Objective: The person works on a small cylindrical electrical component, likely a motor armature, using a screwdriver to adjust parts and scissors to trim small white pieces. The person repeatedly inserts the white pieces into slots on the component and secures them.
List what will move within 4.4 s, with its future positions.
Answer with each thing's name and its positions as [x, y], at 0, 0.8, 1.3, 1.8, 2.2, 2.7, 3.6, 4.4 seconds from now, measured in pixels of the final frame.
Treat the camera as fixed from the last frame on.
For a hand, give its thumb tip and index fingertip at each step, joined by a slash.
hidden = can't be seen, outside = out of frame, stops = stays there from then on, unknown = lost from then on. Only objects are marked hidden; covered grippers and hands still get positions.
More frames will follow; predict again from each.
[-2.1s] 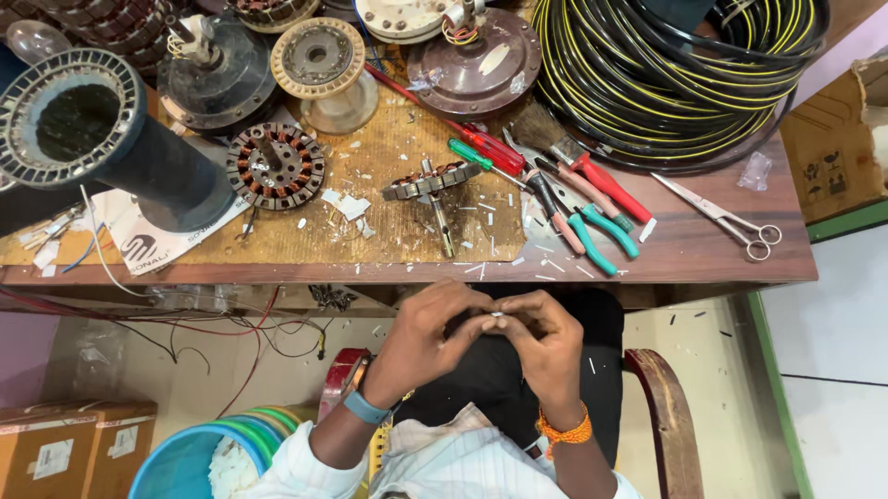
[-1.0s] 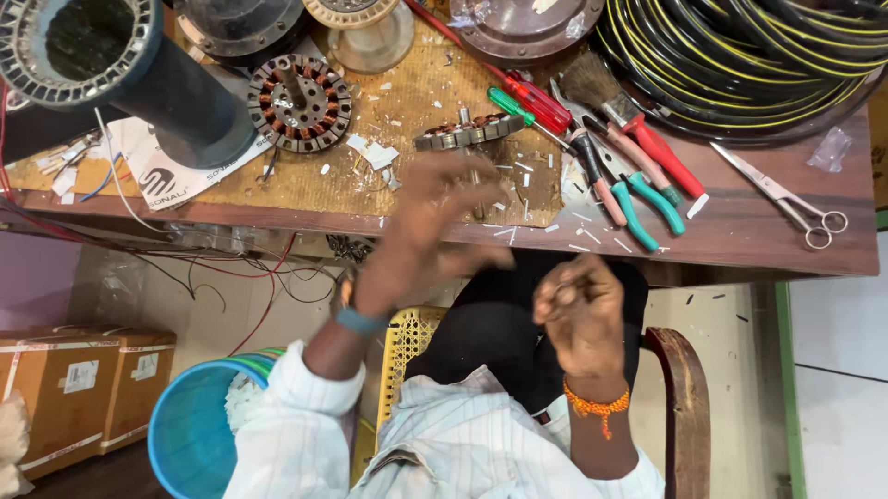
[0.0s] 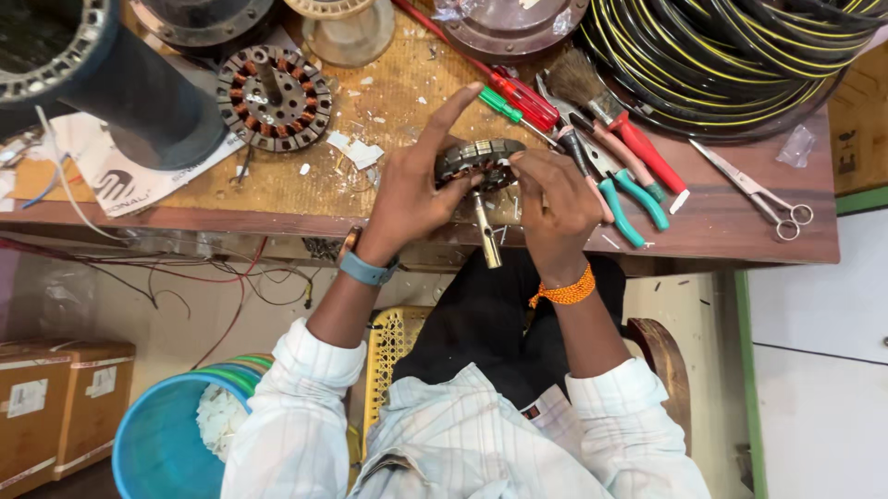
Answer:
copper-wound motor armature with shaft: [479, 162] [476, 154] [465, 158] [470, 162] [472, 158] [469, 158] [457, 161] [451, 189]
small white insulation piece: [505, 162] [495, 164] [490, 167] [486, 174] [487, 170] [488, 169] hidden [473, 198]
left hand: [480, 176]/[469, 78] [474, 174]/[487, 142] [480, 177]/[484, 126] [476, 188]/[478, 154] [480, 186]/[478, 153] [477, 188]/[477, 150] [475, 186]/[476, 149] [459, 216]/[473, 160]
right hand: [520, 160]/[519, 151] [510, 166]/[511, 158] [506, 169]/[504, 158] [499, 182]/[499, 173] [496, 188]/[494, 170] [498, 185]/[490, 168] [499, 174]/[476, 160] [479, 202]/[488, 150]

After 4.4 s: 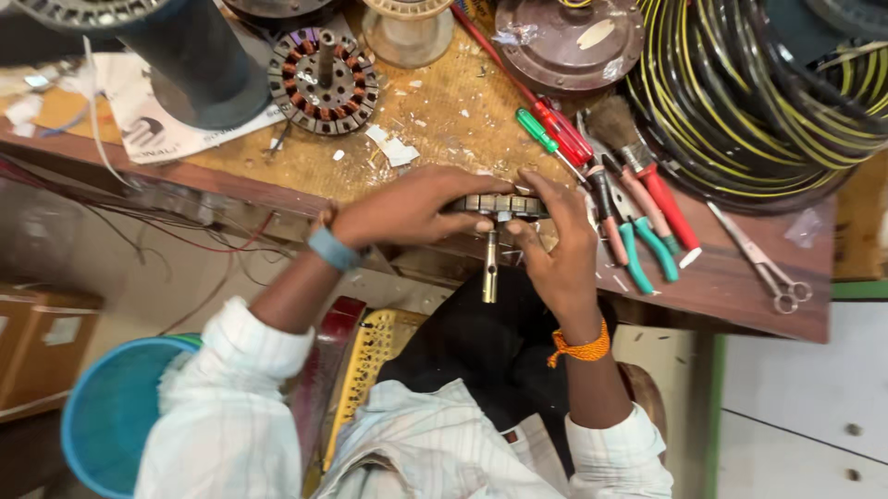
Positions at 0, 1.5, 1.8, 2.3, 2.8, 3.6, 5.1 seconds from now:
copper-wound motor armature with shaft: [497, 205] [498, 224] [500, 225] [503, 220] [497, 216] [505, 214] [497, 216]
small white insulation piece: [504, 216] [498, 233] [501, 235] [507, 229] [502, 225] [508, 221] hidden
left hand: [487, 231]/[508, 181] [500, 236]/[480, 205] [499, 234]/[484, 204] [502, 231]/[487, 200] [500, 225]/[481, 198] [501, 225]/[487, 196] [483, 224]/[484, 185]
right hand: [509, 221]/[530, 175] [506, 237]/[515, 202] [508, 238]/[519, 195] [511, 231]/[517, 202] [504, 230]/[517, 196] [513, 234]/[541, 196] [828, 403]/[797, 367]

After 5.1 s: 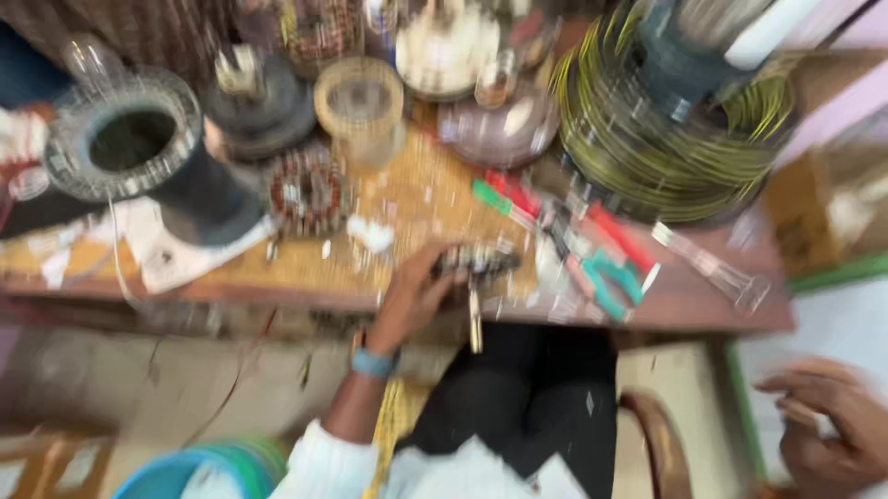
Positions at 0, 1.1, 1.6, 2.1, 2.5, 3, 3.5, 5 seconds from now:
copper-wound motor armature with shaft: [477, 261] [480, 297] [482, 295] [484, 292] [484, 289] [480, 261] [465, 255] [482, 253]
green-handled screwdriver: [501, 204] [501, 204] [501, 204] [501, 204] [501, 204] [501, 204] [501, 204] [661, 246]
left hand: [466, 270]/[461, 236] [482, 305]/[470, 279] [477, 321]/[472, 296] [485, 318]/[478, 292] [483, 313]/[477, 289] [472, 283]/[446, 228] [457, 273]/[457, 222] [472, 270]/[464, 242]
right hand: [807, 383]/[777, 354] [495, 304]/[497, 272] [495, 310]/[503, 283] [507, 310]/[504, 286] [504, 303]/[508, 278] [513, 291]/[520, 252] [511, 201]/[507, 183] [628, 259]/[656, 225]

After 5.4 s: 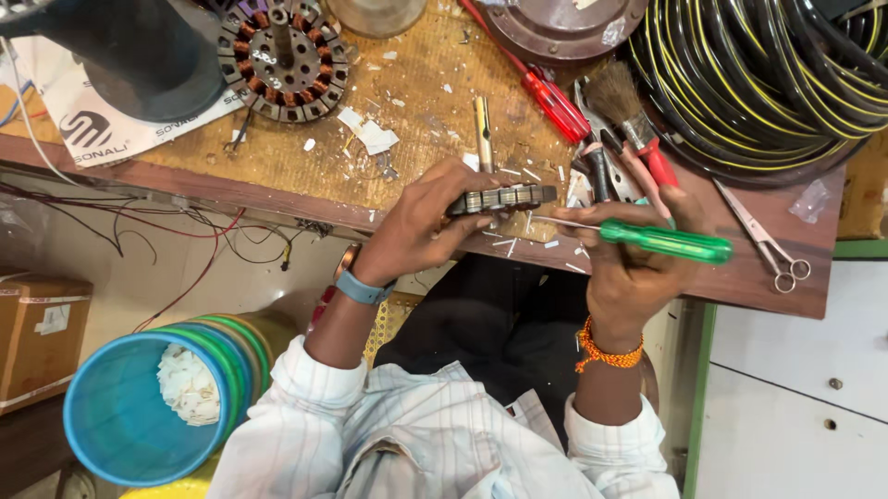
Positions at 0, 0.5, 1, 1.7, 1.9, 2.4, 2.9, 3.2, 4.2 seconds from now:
copper-wound motor armature with shaft: [502, 200] [494, 203] [488, 201] [482, 196] [483, 199] [480, 205] [486, 194] stops
green-handled screwdriver: [642, 238] [598, 223] [570, 206] [622, 207] [612, 206] [591, 207] [567, 235] [568, 262] [566, 255]
left hand: [486, 221]/[492, 183] [480, 224]/[485, 187] [491, 223]/[498, 165] [479, 213]/[478, 173] [476, 218]/[478, 181] [475, 227]/[480, 187] [479, 220]/[487, 172] [477, 218]/[485, 172] [485, 208]/[486, 161]
right hand: [589, 219]/[662, 187] [545, 213]/[603, 173] [525, 215]/[539, 180] [579, 208]/[599, 187] [568, 209]/[584, 191] [541, 217]/[560, 197] [521, 223]/[540, 211] [519, 236]/[544, 228] [524, 218]/[540, 216]

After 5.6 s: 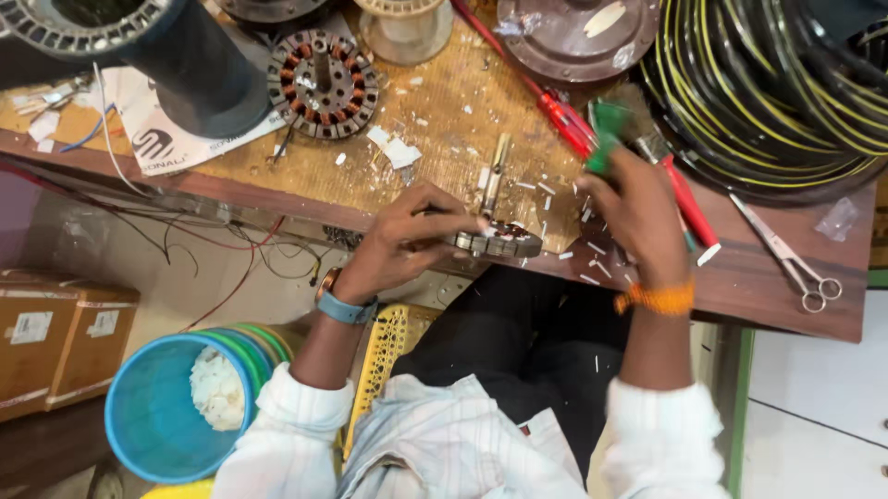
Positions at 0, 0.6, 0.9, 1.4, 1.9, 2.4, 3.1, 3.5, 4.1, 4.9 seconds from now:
copper-wound motor armature with shaft: [495, 240] [493, 253] [491, 251] [491, 213] [506, 197] [499, 197] [495, 189] [501, 192] [497, 186] [501, 195]
small white insulation piece: [488, 231] [488, 241] [547, 212] [645, 163] hidden hidden hidden hidden hidden [517, 201]
green-handled screwdriver: [605, 139] [533, 142] stops
left hand: [457, 251]/[476, 206] [468, 263]/[463, 193] [465, 262]/[470, 202] [472, 231]/[477, 163] [490, 215]/[499, 172] [491, 217]/[494, 161] [483, 207]/[481, 167] [480, 211]/[489, 157] [482, 201]/[486, 162] [489, 212]/[496, 175]
right hand: [575, 178]/[591, 173] [508, 251]/[503, 237] [505, 249]/[504, 237] [649, 164]/[655, 150] [566, 226]/[571, 223] [509, 211]/[520, 209] [504, 216]/[521, 210] [515, 209]/[523, 210] [574, 187]/[577, 189] [535, 206]/[522, 198]

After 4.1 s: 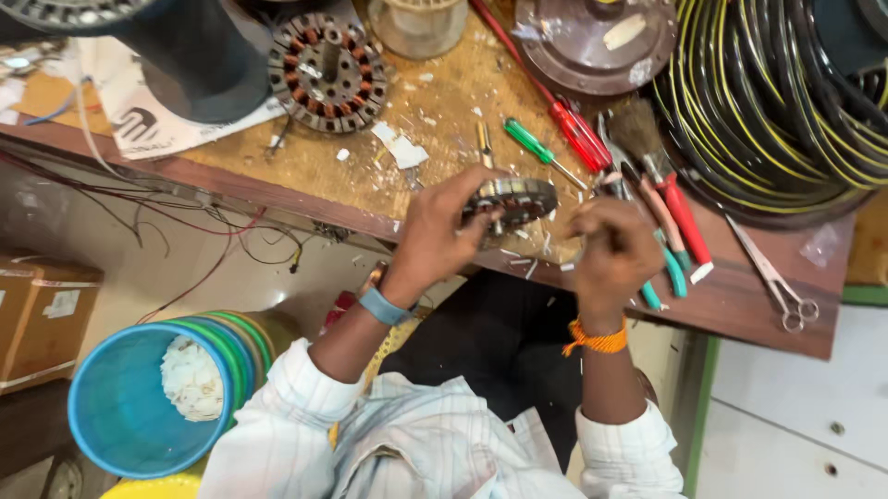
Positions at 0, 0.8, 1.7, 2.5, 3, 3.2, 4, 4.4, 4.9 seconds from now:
copper-wound motor armature with shaft: [508, 201] [512, 212] [511, 215] [519, 222] [517, 216] [517, 217] [501, 245] [497, 257] [499, 248]
small white insulation piece: hidden [528, 219] [518, 224] [523, 232] [515, 242] [513, 246] [501, 260] [500, 271] [504, 259]
left hand: [490, 215]/[499, 177] [497, 227]/[510, 191] [506, 233]/[509, 198] [508, 243]/[505, 201] [507, 238]/[499, 198] [507, 239]/[496, 202] [486, 265]/[505, 230] [484, 275]/[504, 235] [494, 260]/[508, 224]
right hand: [584, 208]/[587, 210] [546, 226]/[535, 218] [532, 228]/[536, 218] [543, 246]/[533, 232] [528, 241]/[522, 225] [531, 241]/[519, 221] [522, 267]/[521, 221] [525, 282]/[513, 209] [517, 271]/[518, 212]

